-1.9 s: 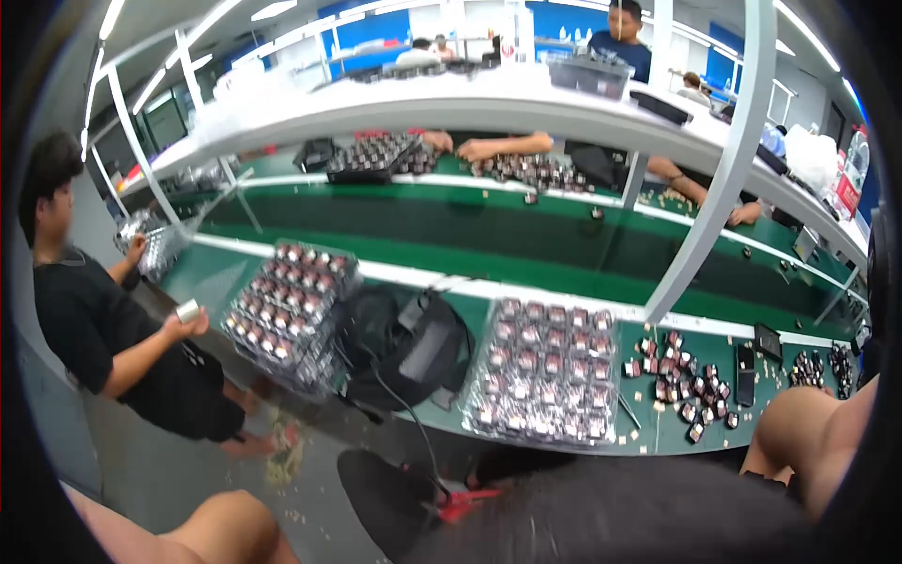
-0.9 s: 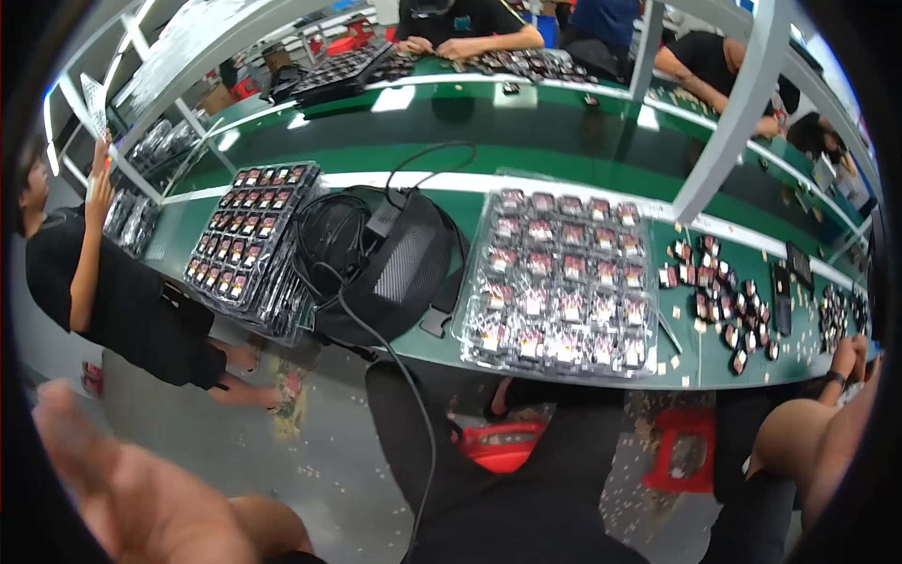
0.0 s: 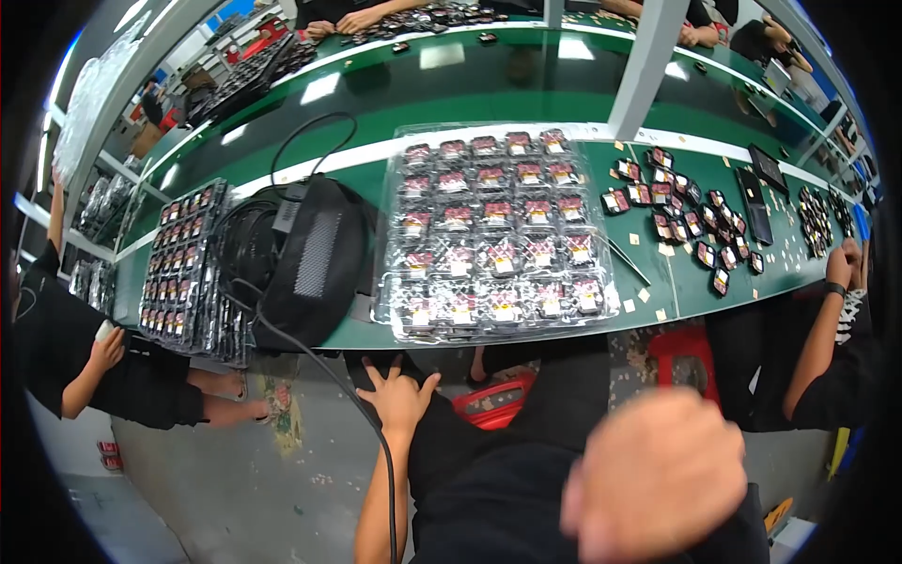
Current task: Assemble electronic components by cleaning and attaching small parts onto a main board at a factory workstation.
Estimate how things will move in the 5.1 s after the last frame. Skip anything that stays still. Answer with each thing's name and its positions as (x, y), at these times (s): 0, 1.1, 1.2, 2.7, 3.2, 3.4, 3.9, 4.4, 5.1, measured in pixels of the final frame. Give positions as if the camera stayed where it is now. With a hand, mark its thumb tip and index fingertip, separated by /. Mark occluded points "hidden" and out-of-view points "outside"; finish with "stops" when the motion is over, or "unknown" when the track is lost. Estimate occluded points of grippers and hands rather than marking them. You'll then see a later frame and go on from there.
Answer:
metal tweezers: (629, 262) (629, 262) (629, 262) (632, 292) (635, 276) (668, 323) (632, 450) (613, 355) (565, 355)
small black module with red circuit board: (662, 226) (662, 226) (662, 226) (631, 257) (630, 255) (645, 282) (592, 404) (572, 354) (562, 351)
left hand: (429, 383)/(409, 396) (457, 398)/(444, 386) (458, 399)/(446, 387) (519, 439)/(544, 428) (542, 431)/(579, 422) (556, 426)/(587, 410) (553, 407)/(578, 407) (541, 404)/(533, 347) (550, 405)/(532, 342)
right hand: (594, 518)/(567, 532) (619, 287)/(624, 260) (619, 282)/(624, 257) (621, 284)/(641, 258) (618, 274)/(642, 253) (621, 311)/(648, 272) (586, 420)/(563, 403) (583, 387)/(585, 350) (578, 388)/(570, 355)

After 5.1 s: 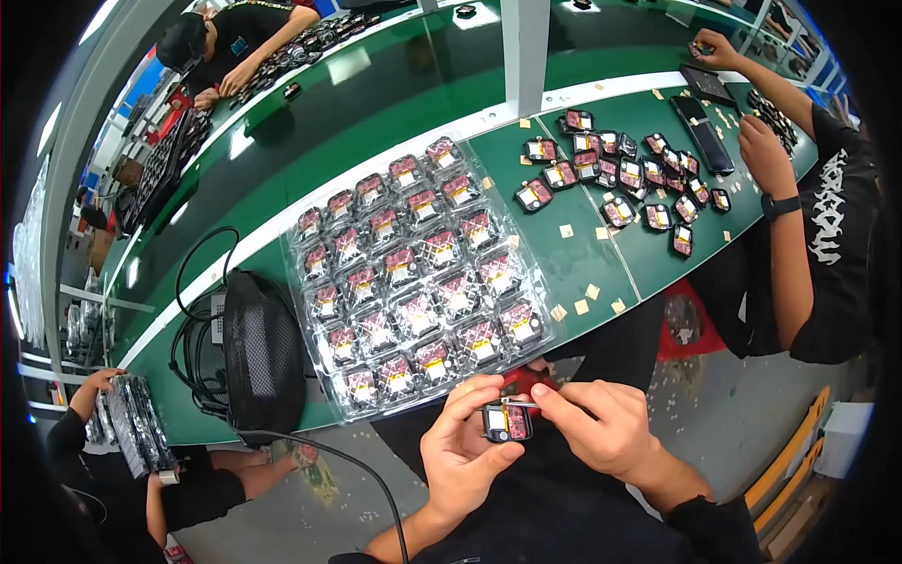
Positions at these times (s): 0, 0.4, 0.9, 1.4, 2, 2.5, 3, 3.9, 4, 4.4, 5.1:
metal tweezers: (524, 405) (530, 408) (527, 405) (524, 404) (537, 402) (524, 342) (520, 336) (521, 334) (517, 335) (529, 285) (542, 212)
small black module with red circuit board: (507, 422) (509, 423) (502, 423) (498, 423) (469, 446) (352, 393) (346, 380) (355, 395) (353, 393) stops
left hand: (523, 449)/(492, 387) (525, 449)/(498, 385) (524, 446)/(494, 386) (524, 443)/(494, 385) (507, 466)/(472, 414) (394, 395)/(377, 391) (426, 399)/(365, 366) (385, 401)/(365, 377) (383, 398)/(363, 376) (377, 397)/(345, 366) (509, 464)/(463, 431)
right hand: (558, 413)/(537, 390) (548, 415)/(541, 397) (544, 410)/(540, 391) (547, 407)/(539, 391) (548, 407)/(544, 389) (545, 347)/(538, 331) (540, 348)/(533, 329) (540, 340)/(531, 325) (540, 340)/(532, 327) unknown

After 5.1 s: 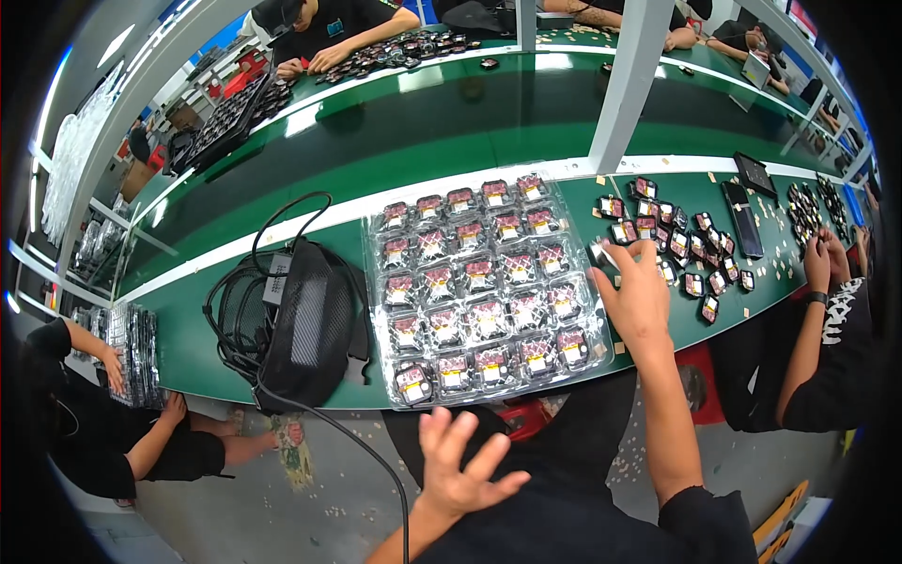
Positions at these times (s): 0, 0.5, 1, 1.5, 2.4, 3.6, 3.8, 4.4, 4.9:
metal tweezers: (599, 261) (591, 323) (570, 415) (532, 412) (540, 414) (653, 336) (700, 312) (696, 332) (692, 351)
small black module with red circuit board: (602, 251) (620, 358) (534, 427) (519, 421) (520, 423) (450, 371) stops
small black module with red circuit board: (708, 309) (708, 309) (708, 309) (708, 309) (708, 309) (708, 309) (708, 309) (715, 320) (680, 328)
left hand: (528, 475)/(501, 435) (552, 451)/(542, 429) (551, 457)/(519, 407) (525, 452)/(495, 392) (525, 450)/(507, 393) (455, 398)/(458, 378) (456, 394)/(457, 381) (468, 394)/(466, 375) (520, 436)/(499, 415)
right hand: (599, 274)/(613, 248) (601, 385)/(623, 370) (542, 434)/(550, 416) (543, 422)/(556, 408) (548, 421)/(560, 415) (650, 337)/(656, 329) (687, 321)/(707, 303) (709, 323)/(726, 316) (665, 350)/(701, 317)

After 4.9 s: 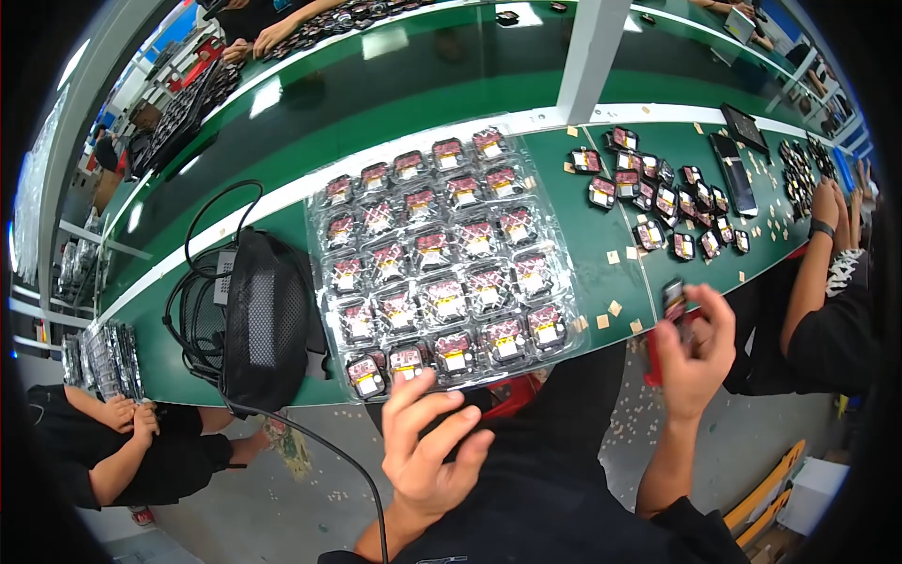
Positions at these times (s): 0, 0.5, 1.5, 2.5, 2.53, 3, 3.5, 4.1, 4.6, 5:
metal tweezers: (688, 324) (562, 447) (528, 408) (534, 408) (533, 409) (528, 408) (531, 406) (530, 406) (645, 251) (650, 278)
small black module with red circuit board: (675, 299) (517, 435) (511, 431) (510, 425) (508, 426) (507, 422) (512, 419) (513, 422) (461, 359) (464, 356)
small black module with red circuit board: (648, 234) (648, 234) (648, 234) (648, 234) (648, 234) (648, 234) (648, 234) (648, 234) (649, 234) (650, 260)
left hand: (494, 431)/(468, 410) (518, 475)/(514, 389) (520, 463)/(507, 387) (518, 450)/(505, 383) (516, 449)/(504, 383) (510, 442)/(499, 381) (517, 439)/(501, 378) (525, 444)/(506, 384) (483, 382)/(464, 376) (489, 385)/(474, 359)
right hand: (657, 323)/(698, 285) (521, 476)/(557, 411) (543, 417)/(555, 403) (541, 415)/(552, 403) (540, 415)/(551, 403) (539, 414)/(548, 403) (539, 412)/(551, 402) (546, 411)/(554, 398) (650, 262)/(665, 241) (642, 277)/(660, 267)

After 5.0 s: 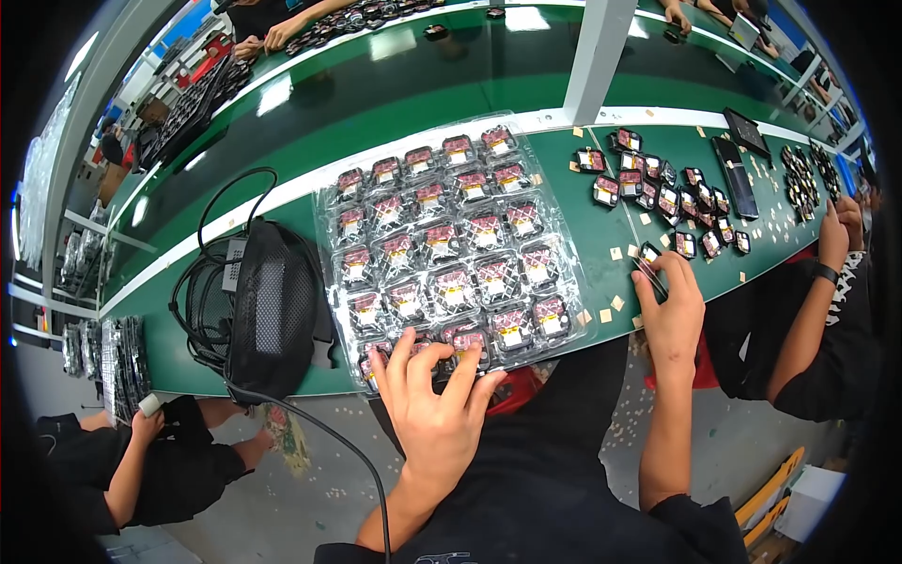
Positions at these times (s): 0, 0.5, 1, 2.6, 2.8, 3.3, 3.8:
metal tweezers: (650, 276) (616, 327) (558, 398) (539, 389) (539, 392) (526, 390) (513, 388)
small black module with red circuit board: (650, 258) (621, 341) (517, 403) (521, 401) (522, 401) (519, 394) (513, 341)
left hand: (490, 378)/(477, 351) (527, 430)/(516, 391) (506, 430)/(507, 365) (522, 434)/(510, 368) (526, 433)/(513, 368) (538, 420)/(504, 395) (494, 379)/(481, 349)
right hand: (642, 275)/(659, 265) (598, 371)/(639, 336) (539, 437)/(561, 384) (551, 396)/(561, 385) (548, 397)/(556, 388) (542, 440)/(559, 389) (534, 379)/(525, 351)

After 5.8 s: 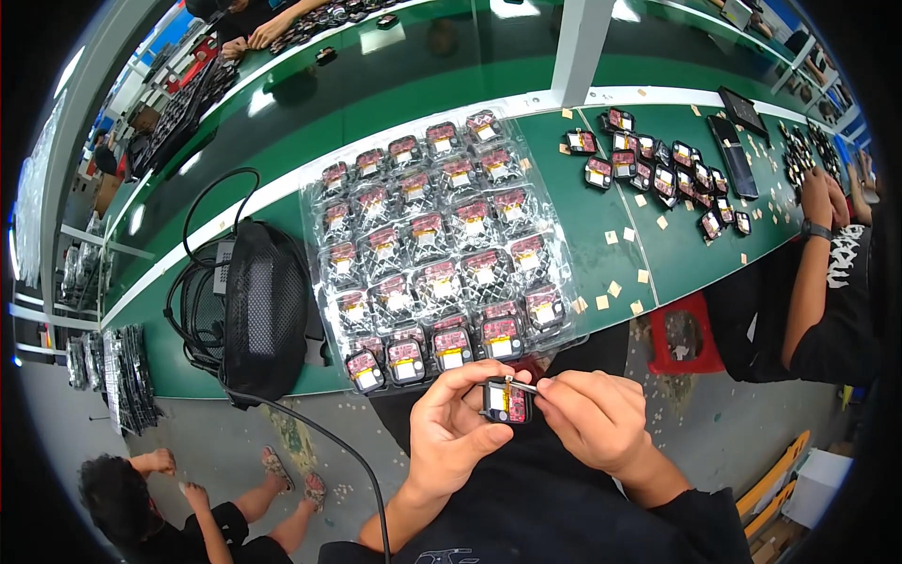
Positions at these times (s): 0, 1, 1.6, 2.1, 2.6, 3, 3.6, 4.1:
metal tweezers: (524, 386) (522, 390) (563, 376) (561, 365) (551, 373) (601, 209) (613, 259) hidden
small black module with red circuit board: (365, 371) (365, 371) (365, 371) (365, 371) (365, 371) (365, 371) (372, 393) (365, 379)
small black module with red circuit board: (502, 337) (502, 337) (502, 337) (502, 337) (502, 337) (502, 337) (516, 369) (499, 334)
small black module with red circuit board: (506, 402) (509, 406) (567, 329) (547, 320) (546, 319) (547, 323) (559, 363) (546, 310)
small black module with red circuit board: (598, 172) (598, 172) (598, 172) (598, 172) (598, 172) (598, 172) (614, 235) (609, 303)
left hand: (511, 436)/(494, 368) (517, 433)/(498, 374) (527, 398)/(487, 354) (492, 372)/(473, 328) (491, 370)/(477, 326) (491, 375)/(482, 339) (520, 390)/(503, 351) (506, 356)/(481, 305)
right hand: (541, 398)/(547, 383) (541, 396)/(540, 387) (570, 358)/(570, 342) (570, 365)/(552, 340) (569, 368)/(553, 334) (609, 226)/(608, 186) (608, 253)/(624, 242) (604, 319)/(616, 298)

